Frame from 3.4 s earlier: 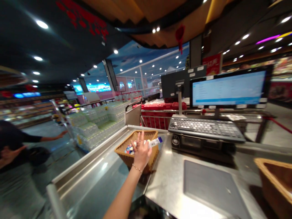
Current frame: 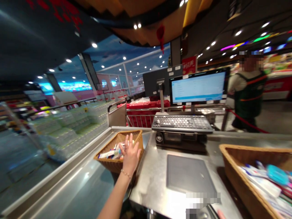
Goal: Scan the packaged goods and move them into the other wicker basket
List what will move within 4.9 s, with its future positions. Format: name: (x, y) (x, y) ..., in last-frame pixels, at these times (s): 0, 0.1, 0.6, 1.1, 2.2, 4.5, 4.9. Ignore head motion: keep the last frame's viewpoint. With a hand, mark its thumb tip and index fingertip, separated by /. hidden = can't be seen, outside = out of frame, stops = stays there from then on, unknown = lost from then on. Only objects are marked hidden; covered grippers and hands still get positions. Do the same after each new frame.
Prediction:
left hand: (139, 149)/(139, 144) (142, 150)/(142, 145) (159, 153)/(159, 148) (178, 155)/(177, 149) (237, 169)/(239, 162) outside (291, 218)/outside

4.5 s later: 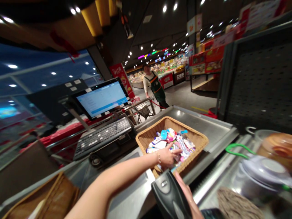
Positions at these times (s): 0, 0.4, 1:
pink and white toothbrush pack: (176, 155) (176, 154) (171, 150)
left hand: (169, 161)/(169, 164) (170, 158)/(172, 158) (166, 155)/(170, 155)
right hand: (168, 189)/(168, 175) (176, 176)/(169, 177) (174, 185)/(167, 173)

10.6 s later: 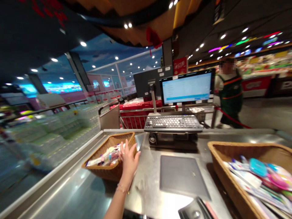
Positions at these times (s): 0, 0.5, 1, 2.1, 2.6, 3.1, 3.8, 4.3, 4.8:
left hand: (137, 151)/(136, 145) (150, 150)/(149, 145) (163, 152)/(163, 146) (202, 159)/(204, 152) (237, 169)/(241, 159) (269, 186)/(282, 176) (263, 190)/(265, 194) (257, 180)/(257, 178) (264, 185)/(264, 186)

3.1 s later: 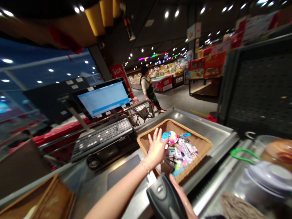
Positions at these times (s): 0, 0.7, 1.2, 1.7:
black handheld barcode scanner: (162, 200) (167, 195) (165, 196) (164, 195)
left hand: (164, 151)/(167, 140) (167, 153)/(169, 154) (164, 149)/(165, 146) (167, 149)/(169, 149)

